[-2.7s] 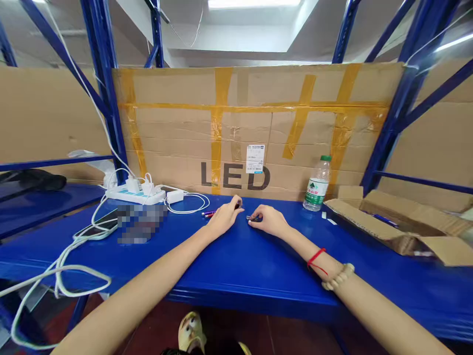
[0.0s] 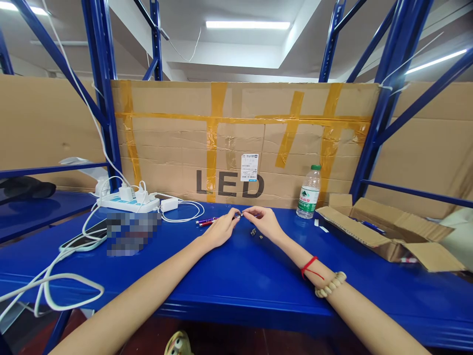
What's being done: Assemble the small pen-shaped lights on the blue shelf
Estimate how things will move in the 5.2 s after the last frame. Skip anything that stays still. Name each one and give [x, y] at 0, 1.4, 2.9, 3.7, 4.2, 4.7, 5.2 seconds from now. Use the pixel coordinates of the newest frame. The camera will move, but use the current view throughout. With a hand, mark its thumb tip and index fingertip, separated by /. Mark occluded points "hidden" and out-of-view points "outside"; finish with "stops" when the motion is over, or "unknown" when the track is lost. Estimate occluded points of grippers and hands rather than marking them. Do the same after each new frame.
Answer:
dark pen light body: [236, 215] [240, 224] [244, 227] [237, 218] [227, 211] stops
left hand: [239, 218]/[242, 216] [241, 226]/[240, 229] [242, 228]/[247, 230] [243, 218]/[244, 224] [232, 211]/[232, 211] [235, 213]/[234, 213] [234, 208]/[231, 217]
right hand: [243, 213]/[242, 214] [242, 225]/[248, 229] [244, 229]/[250, 230] [243, 213]/[244, 220] [267, 216]/[263, 211] [266, 221]/[265, 223] [246, 219]/[244, 220]

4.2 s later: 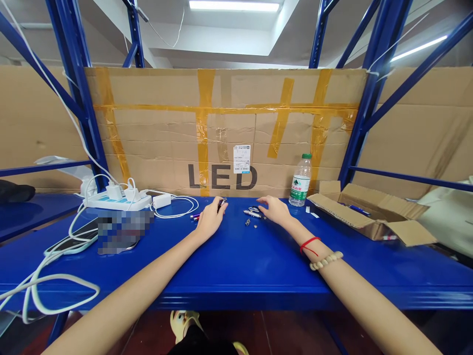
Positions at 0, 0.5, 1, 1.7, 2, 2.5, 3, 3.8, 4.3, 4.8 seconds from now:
dark pen light body: [221, 203] [222, 205] [221, 203] [223, 206] [227, 209] [228, 208] [233, 204] hidden hidden hidden
dark blue pen barrel section: hidden hidden [244, 210] [238, 214] [238, 218] [242, 212] hidden hidden hidden hidden
red pen light barrel: hidden hidden hidden hidden hidden hidden hidden [214, 220] [215, 222] [236, 214]
left hand: [226, 203]/[226, 203] [229, 205]/[228, 205] [227, 201]/[225, 209] [229, 207]/[227, 209] [231, 210]/[230, 212] [234, 209]/[231, 211] [234, 209]/[234, 214] [215, 204]/[221, 204] [215, 209]/[217, 207] [212, 217]/[219, 211]
right hand: [261, 206]/[256, 202] [260, 211]/[258, 213] [240, 210]/[238, 212] [233, 217]/[230, 216] [234, 221]/[239, 225] [237, 211]/[239, 218] [238, 203]/[231, 202] [235, 214]/[229, 200] [224, 229]/[219, 229] [243, 213]/[240, 214]

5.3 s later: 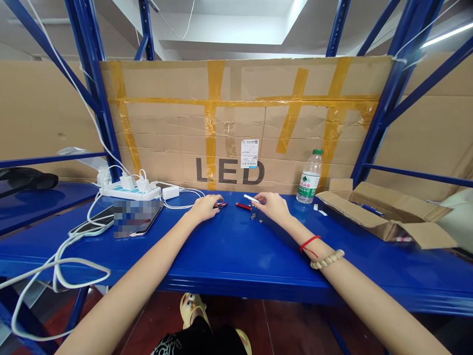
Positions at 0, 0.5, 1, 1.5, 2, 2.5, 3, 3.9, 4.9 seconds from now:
small white battery tube: [251, 199] [236, 203] [233, 205] [232, 204] [232, 202] [232, 200] [232, 198] [235, 205] [234, 204]
left hand: [219, 209]/[224, 201] [237, 209]/[235, 210] [233, 211]/[233, 209] [232, 210]/[236, 206] [239, 204]/[237, 207] [238, 201]/[236, 202] [239, 198]/[241, 197] [240, 206]/[241, 204] [238, 206]/[236, 203]
right hand: [253, 202]/[253, 202] [242, 204]/[240, 198] [258, 205]/[254, 205] [256, 209]/[255, 211] [250, 203]/[249, 204] [244, 203]/[242, 203] [245, 197]/[244, 198] [241, 206]/[240, 207] [259, 209]/[258, 208]

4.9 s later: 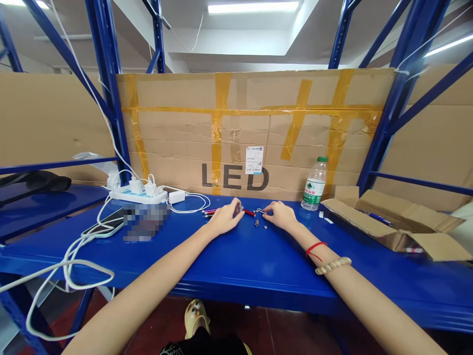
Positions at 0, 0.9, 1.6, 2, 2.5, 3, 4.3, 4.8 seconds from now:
left hand: [244, 212]/[241, 208] [246, 217]/[238, 219] [242, 220]/[238, 220] [246, 217]/[238, 221] [241, 219]/[238, 223] [239, 219]/[235, 222] [247, 213]/[238, 214] [247, 211]/[238, 213]
right hand: [264, 215]/[263, 214] [260, 213]/[259, 215] [241, 213]/[243, 216] [259, 205]/[254, 204] [261, 214]/[257, 212] [260, 216]/[259, 217] [246, 207]/[246, 210] [243, 205]/[246, 208]

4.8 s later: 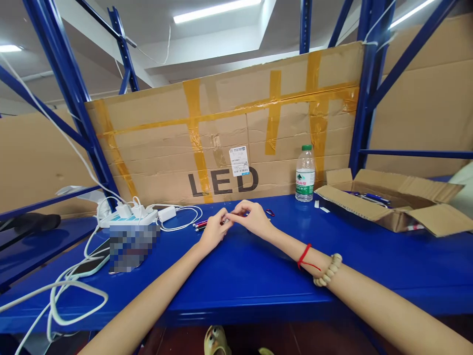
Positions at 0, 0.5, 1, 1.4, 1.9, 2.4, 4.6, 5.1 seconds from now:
left hand: [235, 218]/[225, 222] [239, 223]/[235, 217] [235, 223]/[235, 226] [230, 222]/[230, 224] [234, 228]/[232, 229] [234, 223]/[235, 223] [240, 257]/[234, 248] [241, 258]/[234, 247]
right hand: [228, 214]/[232, 216] [249, 230]/[247, 225] [241, 230]/[239, 224] [238, 234]/[235, 231] [235, 235]/[237, 232] [231, 227]/[232, 224] unknown

